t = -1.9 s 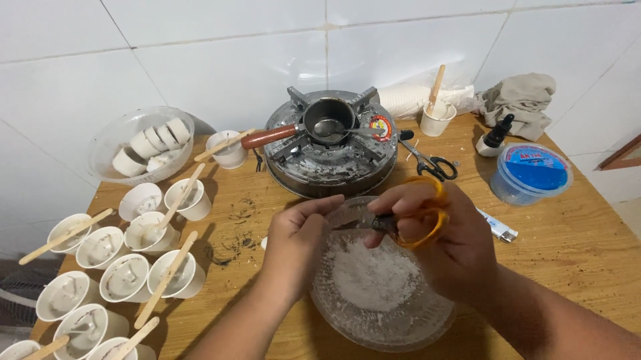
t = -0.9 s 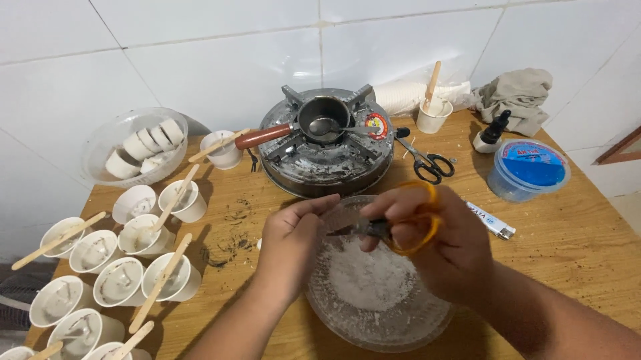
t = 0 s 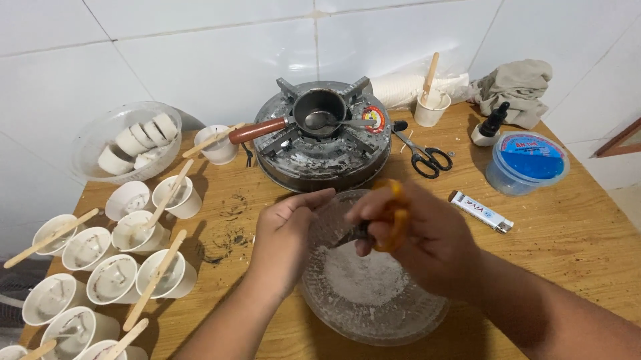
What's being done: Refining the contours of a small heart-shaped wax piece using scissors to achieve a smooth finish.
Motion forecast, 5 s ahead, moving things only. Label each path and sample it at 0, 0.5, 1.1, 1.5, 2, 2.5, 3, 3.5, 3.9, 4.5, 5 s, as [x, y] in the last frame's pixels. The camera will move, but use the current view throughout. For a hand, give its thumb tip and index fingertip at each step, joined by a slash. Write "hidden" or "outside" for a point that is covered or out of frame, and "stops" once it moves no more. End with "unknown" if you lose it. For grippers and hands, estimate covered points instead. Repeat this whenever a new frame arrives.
orange-handled scissors: [367, 230] [361, 234] [369, 236] [362, 247] [361, 247] [359, 241] [359, 248] [365, 253] stops
right hand: [384, 228]/[375, 218] [380, 232]/[373, 225] [388, 238]/[381, 230] [376, 245]/[368, 237] [377, 246]/[370, 239] [379, 242]/[372, 233] [380, 249]/[372, 242] [390, 255]/[383, 245] [380, 256]/[372, 251] [385, 253]/[381, 248] [382, 255]/[377, 248]

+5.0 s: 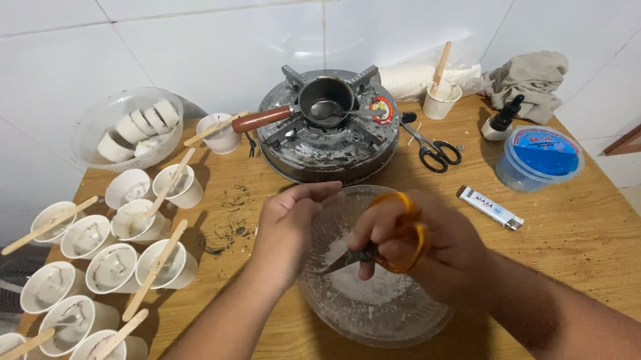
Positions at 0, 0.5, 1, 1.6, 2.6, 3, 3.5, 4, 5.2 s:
orange-handled scissors: [371, 253] [369, 260] [374, 252] [373, 256] [374, 269] [383, 259] [380, 260] [379, 269] [411, 223]
right hand: [390, 251]/[385, 244] [390, 256]/[383, 248] [393, 255]/[383, 245] [393, 252]/[384, 243] [395, 264]/[385, 255] [400, 260]/[393, 250] [393, 252]/[386, 245] [397, 259]/[386, 251] [445, 219]/[413, 199]

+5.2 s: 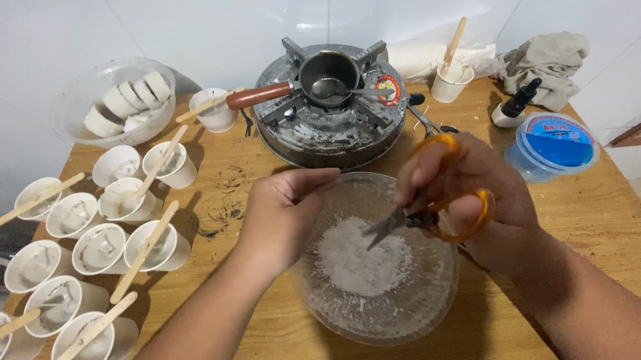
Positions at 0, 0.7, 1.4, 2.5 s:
orange-handled scissors: [419, 213] [430, 231] [432, 226] [472, 153]
right hand: [458, 211]/[420, 186] [454, 232]/[419, 196] [433, 223]/[421, 207] [545, 86]/[498, 109]

